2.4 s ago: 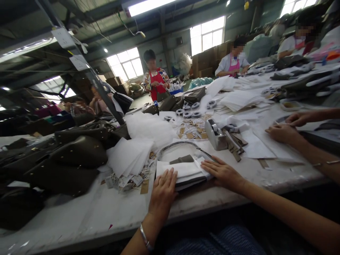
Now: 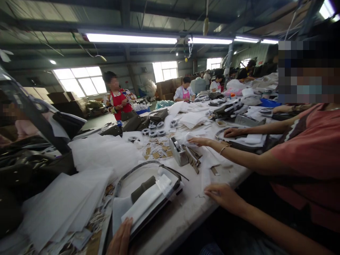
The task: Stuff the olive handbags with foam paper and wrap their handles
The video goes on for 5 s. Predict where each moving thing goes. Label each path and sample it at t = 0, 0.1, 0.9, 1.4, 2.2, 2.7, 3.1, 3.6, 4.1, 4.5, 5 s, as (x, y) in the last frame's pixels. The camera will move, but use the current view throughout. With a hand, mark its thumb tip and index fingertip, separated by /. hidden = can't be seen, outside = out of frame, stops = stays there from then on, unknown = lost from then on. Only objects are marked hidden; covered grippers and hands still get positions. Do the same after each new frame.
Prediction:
olive handbag with foam padding: (147, 201) (148, 201) (129, 191) (131, 189) (161, 190) (163, 185) (163, 187) (165, 187) (162, 198) (164, 207) (164, 206)
thin white wrapping strip: (206, 180) (204, 215) (168, 187) (156, 196) (166, 226) (181, 212) (177, 215) (171, 222) (159, 186) (151, 184) (145, 188)
right hand: (205, 193)/(205, 196) (203, 220)/(204, 225) (165, 221)/(161, 198) (153, 193)/(149, 184) (169, 235)/(159, 236) (188, 218)/(181, 205) (182, 207)/(180, 207) (174, 228)/(180, 231) (155, 182)/(157, 183) (146, 179)/(149, 179) (143, 196)/(143, 189)

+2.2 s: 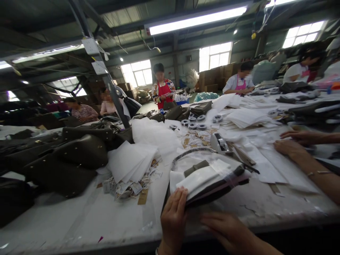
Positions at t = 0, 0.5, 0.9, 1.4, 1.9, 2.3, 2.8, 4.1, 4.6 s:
olive handbag with foam padding: (205, 181) (205, 177) (205, 179) (207, 180) (203, 188) (206, 198) (205, 197) (213, 196) (212, 193)
thin white wrapping strip: (205, 215) (218, 211) (213, 211) (206, 214) (199, 176) (187, 172) (187, 173) (194, 204) (194, 195)
left hand: (183, 204)/(187, 191) (184, 203)/(187, 183) (187, 202)/(189, 183) (187, 201)/(189, 182) (189, 208)/(194, 197) (190, 217)/(197, 206) (189, 215)/(197, 204) (191, 217)/(195, 202) (189, 219)/(195, 201)
right hand: (207, 224)/(197, 219) (227, 220)/(220, 205) (220, 207)/(217, 205) (209, 220)/(215, 227) (195, 171)/(196, 173) (183, 165)/(185, 167) (185, 179)/(184, 173) (207, 242)/(195, 240) (205, 214)/(193, 202)

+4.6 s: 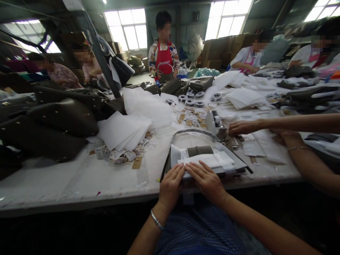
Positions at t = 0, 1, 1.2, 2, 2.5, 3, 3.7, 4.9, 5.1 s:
thin white wrapping strip: (185, 161) (183, 163) (184, 162) (185, 175) (191, 201) (186, 169) (185, 168) stops
right hand: (193, 176)/(185, 166) (180, 151)/(183, 154) (182, 154)/(175, 146) (192, 196)/(185, 196) (200, 212)/(190, 215) (195, 170)/(187, 171) (186, 161)/(188, 164) unknown

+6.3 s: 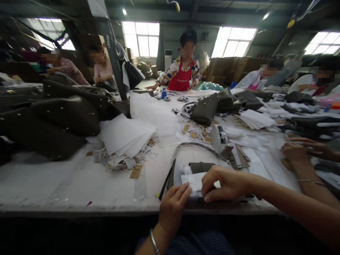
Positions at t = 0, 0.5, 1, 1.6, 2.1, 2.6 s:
piece of clear tape: (201, 193) (187, 186) (190, 184) (188, 179) (188, 168) (187, 174)
right hand: (208, 199)/(205, 201) (190, 184)/(190, 180) (188, 184)/(191, 176) (187, 177)/(187, 168) (188, 155)/(189, 154) (179, 173)/(178, 161)

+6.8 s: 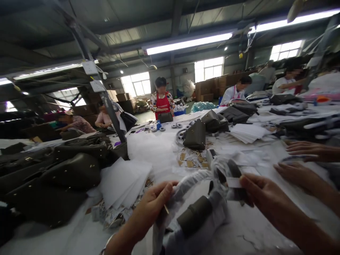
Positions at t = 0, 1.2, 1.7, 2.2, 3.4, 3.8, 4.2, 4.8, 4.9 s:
olive handbag with foam padding: (194, 220) (198, 251) (195, 209) hidden (186, 243) (187, 241) (189, 241) (200, 232) (199, 233)
coiled olive strap in white wrap: hidden (187, 203) (180, 185) hidden (190, 191) (186, 194) (189, 198) (195, 199) (197, 198)
brown cardboard strip: hidden hidden (240, 166) (238, 155) (195, 207) (184, 194) (197, 204) (192, 202) (194, 200)
left hand: (172, 183)/(181, 185) (180, 193)/(181, 197) (176, 181)/(172, 178) unknown

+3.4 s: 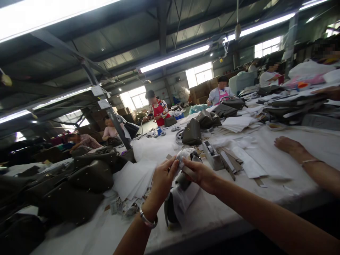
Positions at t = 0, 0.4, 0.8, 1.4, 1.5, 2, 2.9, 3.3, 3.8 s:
olive handbag with foam padding: (182, 193) (183, 192) (183, 191) (190, 184) (190, 185) (190, 187) (201, 178) (202, 178) (192, 186)
coiled olive strap in white wrap: (182, 161) (180, 164) (181, 166) (185, 166) (187, 165) (185, 170) (186, 178) (187, 178) (174, 177)
brown cardboard strip: (186, 171) (178, 164) (187, 169) (183, 168) (185, 167) (181, 170) (183, 176) (184, 174) (175, 173)
left hand: (178, 162)/(180, 157) (179, 164)/(171, 155) (180, 163)/(177, 160) (184, 167)/(180, 163) (184, 168)/(181, 164) (182, 171)/(182, 172) (183, 184)/(183, 172) (185, 186)/(185, 171) (178, 176)/(176, 174)
right hand: (183, 160)/(180, 163) (181, 164)/(179, 164) (188, 161)/(184, 163) (187, 168)/(183, 166) (188, 167)/(183, 166) (186, 170)/(185, 174) (185, 178)/(185, 181) (187, 179)/(186, 179) (204, 174)/(201, 179)

